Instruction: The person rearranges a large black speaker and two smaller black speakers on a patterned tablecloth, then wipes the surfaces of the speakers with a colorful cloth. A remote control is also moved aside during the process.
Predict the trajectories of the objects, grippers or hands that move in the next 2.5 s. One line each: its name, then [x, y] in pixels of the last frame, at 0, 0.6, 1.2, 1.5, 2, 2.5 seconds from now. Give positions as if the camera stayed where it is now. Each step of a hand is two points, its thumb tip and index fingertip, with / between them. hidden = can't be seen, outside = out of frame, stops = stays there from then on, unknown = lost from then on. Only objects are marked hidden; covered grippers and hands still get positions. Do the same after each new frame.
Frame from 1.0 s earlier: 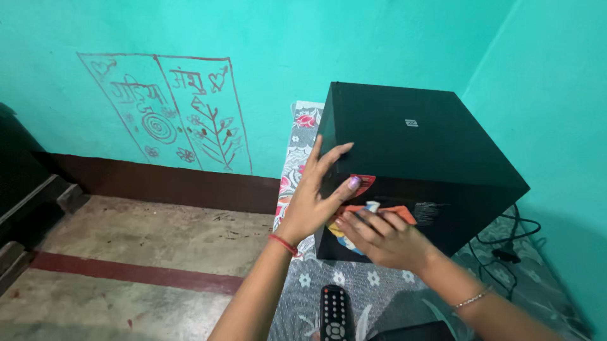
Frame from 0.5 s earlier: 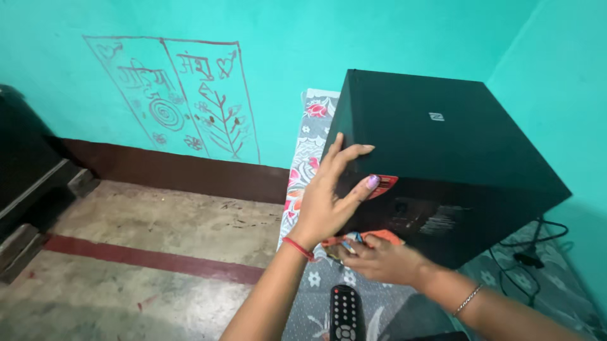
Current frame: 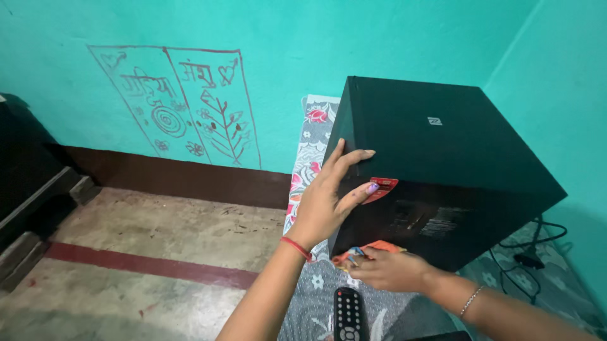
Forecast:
colorful orange cloth: [365, 254] [429, 200] [401, 228] [403, 234] [427, 200] [480, 206]
left hand: [372, 189]/[366, 155] [373, 187]/[367, 152] [371, 185]/[364, 152] [374, 184]/[366, 150] [358, 163]/[360, 156] [357, 157]/[363, 149]
right hand: [370, 276]/[354, 266] [410, 225]/[395, 207] [386, 245]/[374, 232] [391, 260]/[376, 245] [413, 220]/[389, 201] [466, 228]/[446, 208]

